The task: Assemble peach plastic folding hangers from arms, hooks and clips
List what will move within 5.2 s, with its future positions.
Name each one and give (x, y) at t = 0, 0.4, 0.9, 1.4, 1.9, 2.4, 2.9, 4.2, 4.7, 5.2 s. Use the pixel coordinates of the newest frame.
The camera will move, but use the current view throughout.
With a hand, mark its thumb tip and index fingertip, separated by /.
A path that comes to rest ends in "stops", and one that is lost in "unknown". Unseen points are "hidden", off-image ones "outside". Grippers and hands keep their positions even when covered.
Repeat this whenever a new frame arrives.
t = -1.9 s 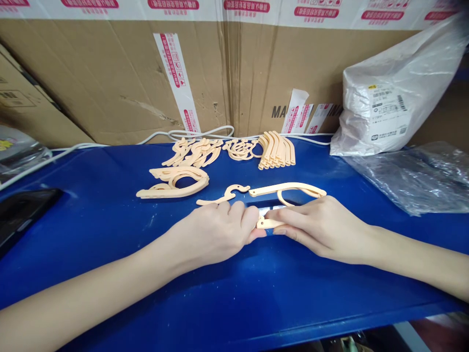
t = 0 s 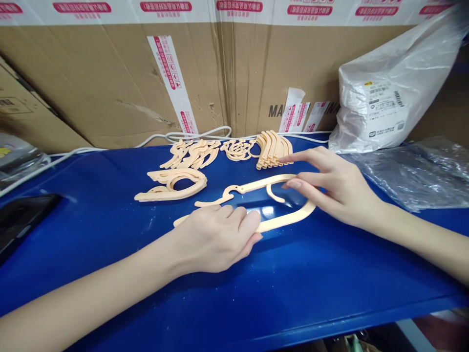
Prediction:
peach folding hanger with hook: (292, 198) (290, 196) (291, 193) (291, 193) (291, 194) (290, 195) (288, 196) (286, 197) (273, 206) (270, 209)
peach curved hanger clip: (183, 221) (187, 215) (248, 177) (259, 185) (264, 194) (267, 198) (272, 205) hidden (254, 206) (255, 206)
left hand: (257, 231)/(242, 230) (241, 232)/(246, 229) (239, 210)/(255, 210) (238, 215)/(252, 215) (236, 221)/(252, 225) (255, 236)/(257, 227) (252, 231)/(262, 228) (246, 228)/(264, 226) (238, 207)/(251, 198) (236, 203)/(229, 215)
right hand: (292, 185)/(284, 188) (289, 185)/(279, 184) (293, 177)/(283, 172) (293, 180)/(282, 176) (293, 180)/(281, 176) (291, 180)/(282, 175) (288, 183)/(279, 176) (284, 190)/(276, 183) (280, 206)/(270, 199) (280, 213)/(269, 205)

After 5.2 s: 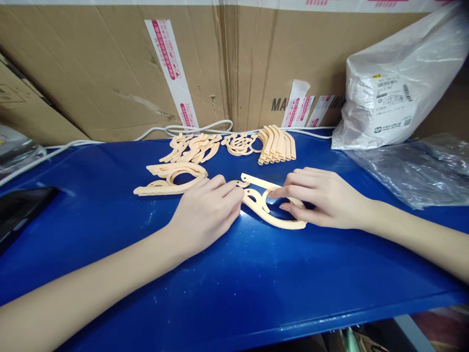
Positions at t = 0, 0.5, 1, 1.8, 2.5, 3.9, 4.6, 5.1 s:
peach folding hanger with hook: (274, 204) (263, 214) (240, 201) (242, 202) (233, 201) stops
peach curved hanger clip: (227, 188) (227, 188) (227, 188) (227, 188) (278, 174) (302, 210) stops
left hand: (239, 198)/(231, 210) (256, 208)/(239, 204) (234, 190)/(235, 185) (239, 188)/(237, 188) (235, 192)/(232, 197) (229, 187)/(233, 190) (220, 187)/(225, 194) (222, 186)/(223, 192)
right hand: (284, 209)/(272, 200) (279, 236)/(264, 213) (268, 238)/(250, 179) (269, 205)/(255, 176) (293, 178)/(293, 154) (283, 186)/(278, 183) (280, 214)/(266, 210) (280, 204)/(297, 198)

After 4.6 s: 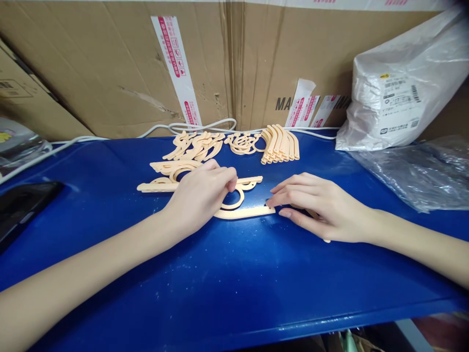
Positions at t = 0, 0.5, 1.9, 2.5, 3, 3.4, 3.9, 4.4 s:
peach folding hanger with hook: (233, 200) (234, 199) (242, 190) stops
peach curved hanger clip: (308, 210) (308, 207) (289, 187) (290, 194) (289, 195) (287, 197) (285, 199) hidden
left hand: (224, 184)/(229, 192) (225, 183)/(227, 189) (262, 207)/(252, 210) (262, 207)/(256, 211) stops
right hand: (284, 212)/(269, 209) (283, 203)/(301, 198) (292, 187)/(286, 202) (279, 202)/(286, 209) (280, 201)/(288, 206) (280, 204)/(289, 205) (279, 205)/(291, 203) (280, 204)/(292, 202)

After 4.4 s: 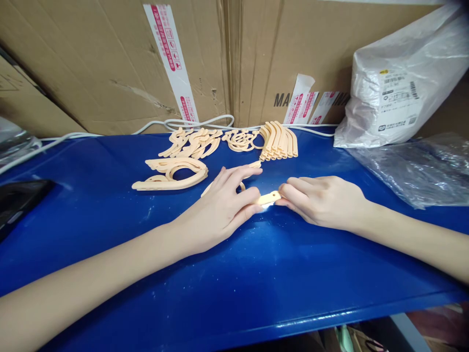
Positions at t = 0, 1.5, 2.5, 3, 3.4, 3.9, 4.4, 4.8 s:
left hand: (260, 206)/(252, 212) (260, 205)/(253, 211) (260, 210)/(256, 212) (259, 208)/(253, 213) (259, 210)/(255, 214) (262, 214)/(254, 217) stops

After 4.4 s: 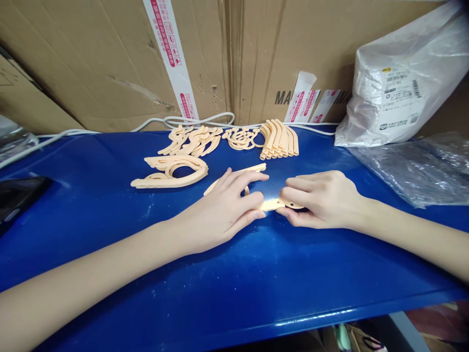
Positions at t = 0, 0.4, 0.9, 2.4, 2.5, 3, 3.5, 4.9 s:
peach folding hanger with hook: (246, 192) (247, 192) (239, 199) (238, 208) (239, 210) (241, 212) (241, 208) (239, 201)
peach curved hanger clip: (292, 205) (294, 207) (294, 211) (264, 209) (264, 213) (259, 225) (257, 217) (252, 205)
left hand: (263, 213)/(256, 216) (263, 214)/(256, 218) (248, 199)/(258, 183) (246, 189)/(246, 172) (247, 190)/(247, 172) (250, 193)/(248, 172) (248, 192)/(246, 171) (249, 201)/(261, 180)
right hand: (279, 207)/(294, 204) (280, 209)/(293, 207) (284, 221)/(287, 215) (288, 231)/(277, 231) (283, 254)/(280, 238) (282, 252)/(274, 246) (281, 236)/(261, 214) (277, 211)/(274, 217)

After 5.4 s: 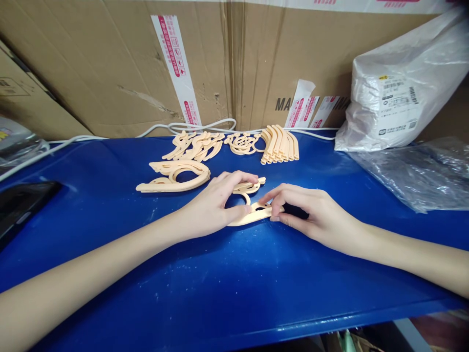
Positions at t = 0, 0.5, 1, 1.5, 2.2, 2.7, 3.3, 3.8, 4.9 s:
peach folding hanger with hook: (242, 204) (242, 204) (243, 209) (241, 210) (254, 215) (254, 215) (252, 212) (269, 216) (259, 207)
peach curved hanger clip: (253, 208) (253, 207) (254, 213) (253, 213) (265, 215) (265, 215) hidden hidden hidden
left hand: (249, 206)/(260, 184) (248, 204)/(260, 183) (248, 198)/(259, 186) (248, 194)/(257, 194) (240, 206)/(262, 207) (239, 202)/(252, 202) (234, 194)/(255, 186) (244, 210)/(261, 185) (251, 235)/(255, 186)
right hand: (277, 215)/(278, 222) (278, 213)/(277, 221) (280, 222)/(279, 226) (279, 223)/(276, 227) (282, 224)/(274, 217) (281, 233)/(270, 222) (284, 213)/(274, 214) (285, 210)/(269, 205) (284, 195)/(279, 190)

